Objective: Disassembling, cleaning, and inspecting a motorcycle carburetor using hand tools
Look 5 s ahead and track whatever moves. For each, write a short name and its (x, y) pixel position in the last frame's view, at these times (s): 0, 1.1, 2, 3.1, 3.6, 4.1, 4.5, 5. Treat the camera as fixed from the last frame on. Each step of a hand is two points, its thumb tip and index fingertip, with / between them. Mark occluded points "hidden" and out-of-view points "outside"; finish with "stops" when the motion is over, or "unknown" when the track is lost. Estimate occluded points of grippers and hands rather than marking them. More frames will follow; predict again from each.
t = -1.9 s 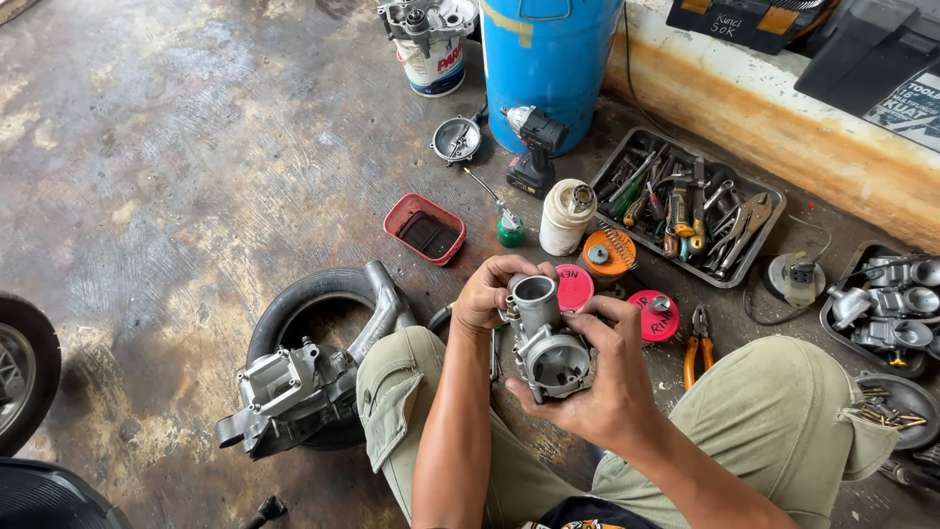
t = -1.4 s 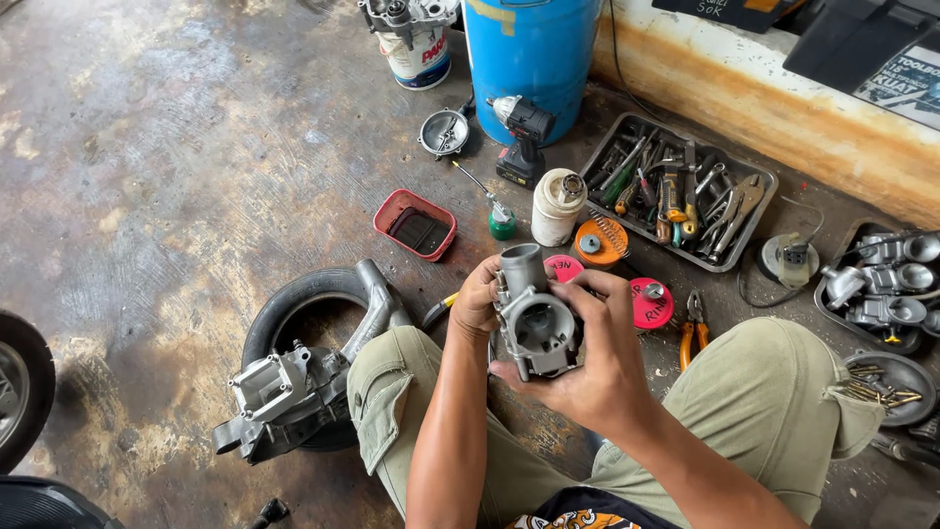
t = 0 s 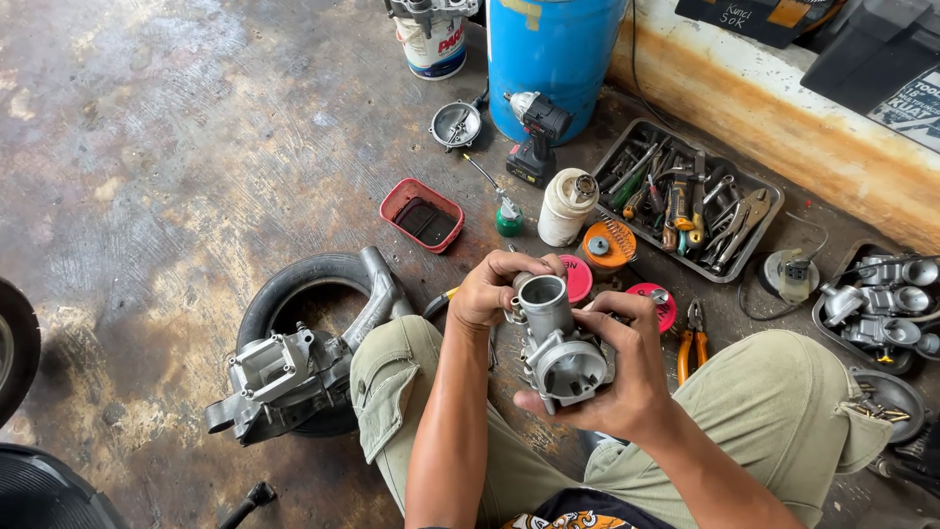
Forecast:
silver carburetor with intake pipe: (558, 347) (551, 314) (623, 258) (606, 258) (596, 257) (541, 241) (324, 291) (317, 308)
left hand: (515, 306)/(543, 277) (526, 287)/(557, 262) (576, 273)/(557, 233) (543, 268)/(548, 245) (539, 269)/(544, 246) (472, 276)/(477, 243) (250, 342)/(255, 303) (258, 356)/(254, 318)
right hand: (521, 389)/(582, 311) (517, 362)/(588, 283) (638, 298)/(626, 222) (623, 288)/(604, 232) (618, 290)/(606, 243) (568, 274)/(554, 232) (353, 326)/(342, 278) (343, 339)/(321, 282)

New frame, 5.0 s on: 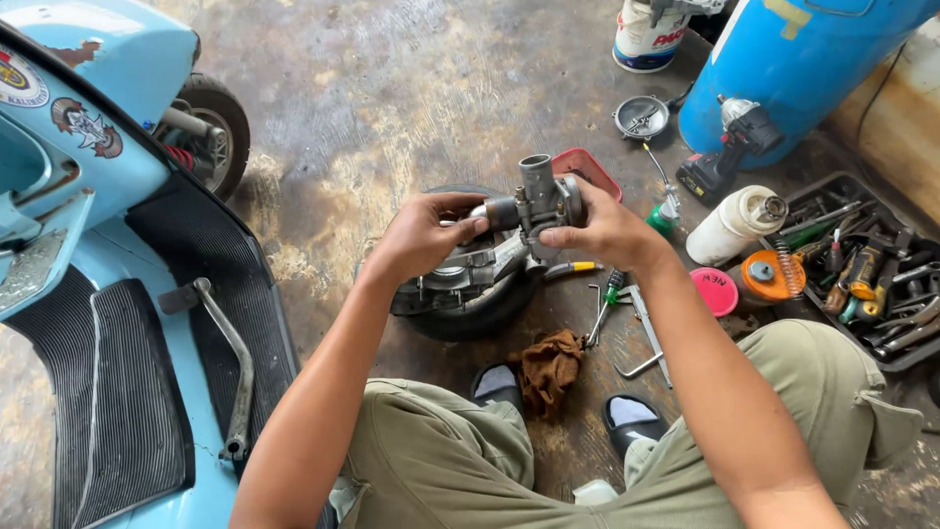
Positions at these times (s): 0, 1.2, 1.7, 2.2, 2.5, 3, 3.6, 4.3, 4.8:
silver carburetor with intake pipe: (536, 207) (501, 228) stops
left hand: (481, 224)/(485, 195) (464, 246)/(465, 218) stops
right hand: (546, 242)/(542, 190) (499, 265)/(500, 200) stops

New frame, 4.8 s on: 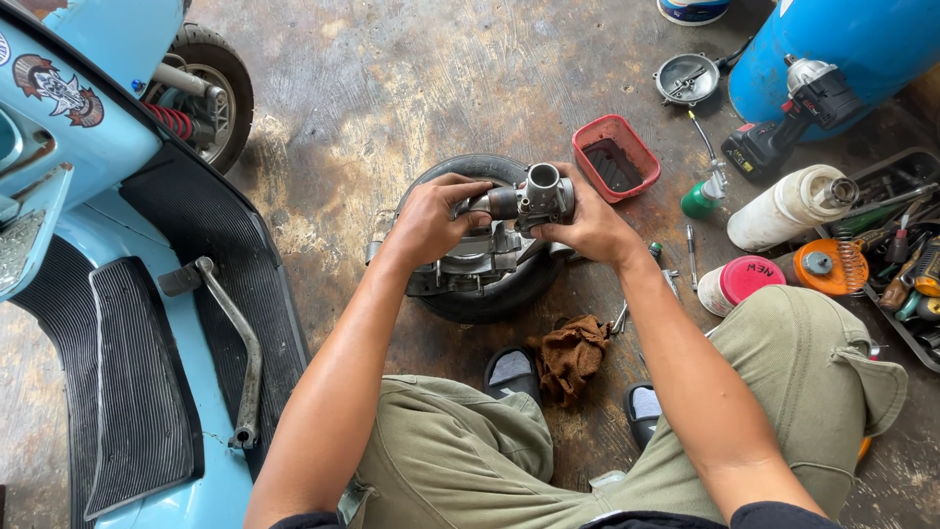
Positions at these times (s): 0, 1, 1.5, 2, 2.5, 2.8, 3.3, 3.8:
left hand: (490, 220)/(490, 189) (472, 248)/(487, 181) (472, 249)/(488, 180) (482, 228)/(486, 182) (487, 225)/(487, 186) (487, 226)/(487, 185) (485, 222)/(488, 184) (487, 215)/(489, 186)

